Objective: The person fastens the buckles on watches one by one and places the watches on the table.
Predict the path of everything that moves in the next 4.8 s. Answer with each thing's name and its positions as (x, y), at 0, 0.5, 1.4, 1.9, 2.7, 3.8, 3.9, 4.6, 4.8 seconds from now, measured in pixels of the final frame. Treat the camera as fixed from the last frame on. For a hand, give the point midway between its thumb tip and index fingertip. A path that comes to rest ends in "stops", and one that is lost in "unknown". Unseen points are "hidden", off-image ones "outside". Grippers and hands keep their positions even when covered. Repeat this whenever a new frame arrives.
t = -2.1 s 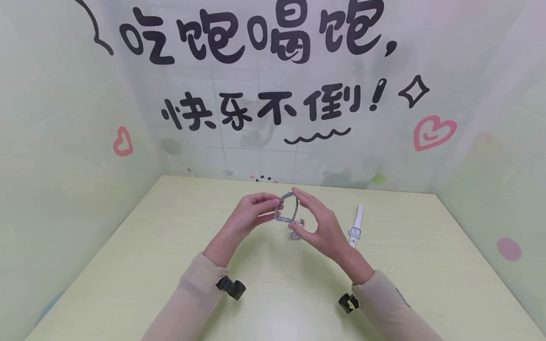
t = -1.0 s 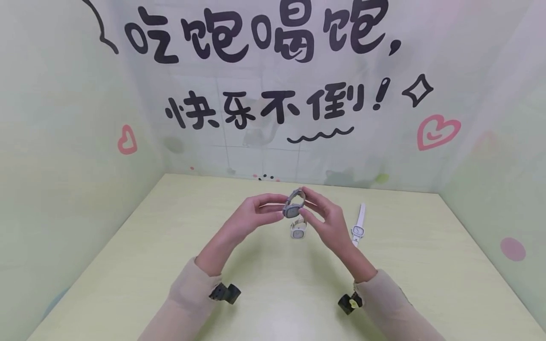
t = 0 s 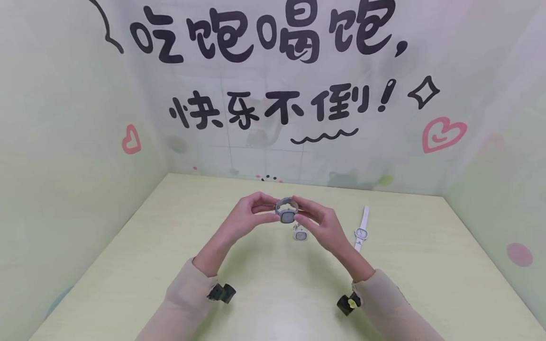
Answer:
gray watch: (287, 211) (282, 212) (278, 206) (278, 213) (277, 229) stops
left hand: (271, 208) (267, 208) (266, 203) (267, 209) (267, 228) (273, 218) (274, 217) (301, 215) (309, 217)
right hand: (286, 207) (281, 208) (277, 201) (276, 209) (275, 226) (286, 217) (289, 217) (316, 212) (324, 213)

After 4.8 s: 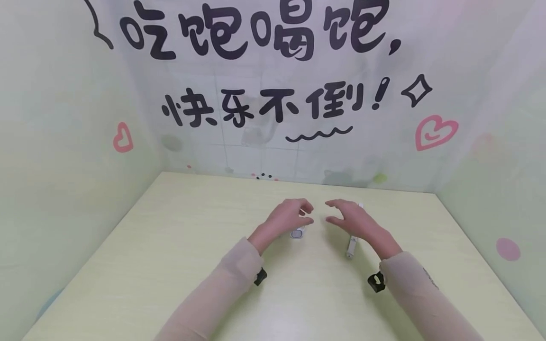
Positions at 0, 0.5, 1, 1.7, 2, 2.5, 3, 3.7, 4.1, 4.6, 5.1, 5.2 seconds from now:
white watch: (352, 242) (352, 242) (352, 242) (356, 228) (353, 230) (348, 230) (353, 223) (339, 210) (326, 210) (324, 207) (319, 213) (316, 215)
left hand: (305, 215) (326, 226) (341, 241) (346, 249) (343, 249) (339, 248) (338, 248) (334, 235) (326, 220) (315, 207) (297, 196) (293, 195)
right hand: (319, 211) (332, 211) (344, 213) (351, 219) (349, 222) (350, 217) (351, 206) (342, 190) (333, 188) (330, 186) (326, 189) (323, 190)

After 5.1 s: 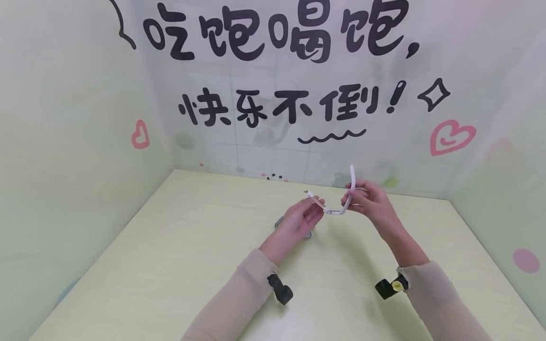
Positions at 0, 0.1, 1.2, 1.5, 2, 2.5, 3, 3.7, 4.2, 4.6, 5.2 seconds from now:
white watch: (335, 210) (332, 211) (319, 209) (316, 209) (319, 211) (321, 213) (319, 215) (317, 217) (317, 218) (315, 216) (313, 210)
left hand: (308, 197) (305, 196) (297, 188) (297, 189) (303, 194) (305, 196) (305, 199) (310, 205) (315, 207) (314, 207) (308, 208)
right hand: (338, 190) (335, 192) (315, 197) stops

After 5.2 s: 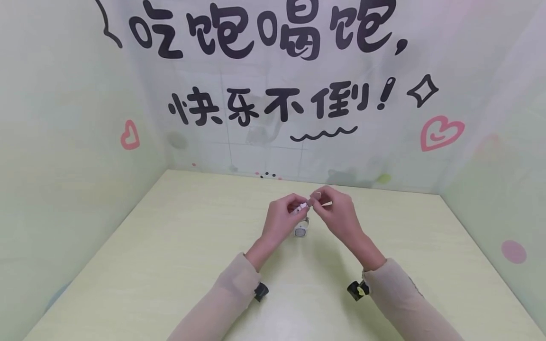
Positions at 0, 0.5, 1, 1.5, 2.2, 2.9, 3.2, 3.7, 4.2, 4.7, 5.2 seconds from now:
right hand: (306, 196) (309, 196) (308, 195) (308, 197) (303, 201) (299, 205) (298, 205) (298, 207) (297, 205) (298, 204) (298, 198)

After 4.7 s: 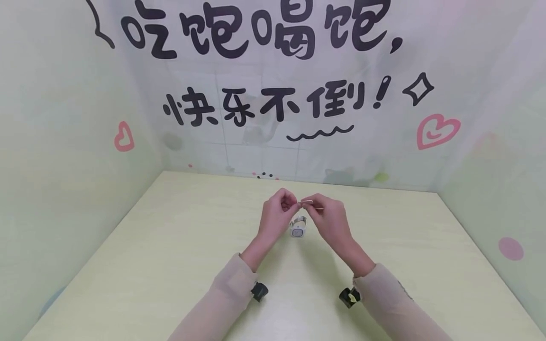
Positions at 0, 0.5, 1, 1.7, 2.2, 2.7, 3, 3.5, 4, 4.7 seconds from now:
white watch: (303, 205) (298, 206) (300, 209) (291, 203) (291, 206) (296, 207) (297, 211) (294, 210) stops
left hand: (291, 203) (294, 203) (295, 205) (288, 200) (290, 203) (294, 203) (290, 205) (286, 205) (279, 204) (281, 205)
right hand: (294, 204) (295, 198) (301, 192) (297, 200) (292, 204) (293, 206) (295, 205) (287, 205) (285, 204) (291, 200)

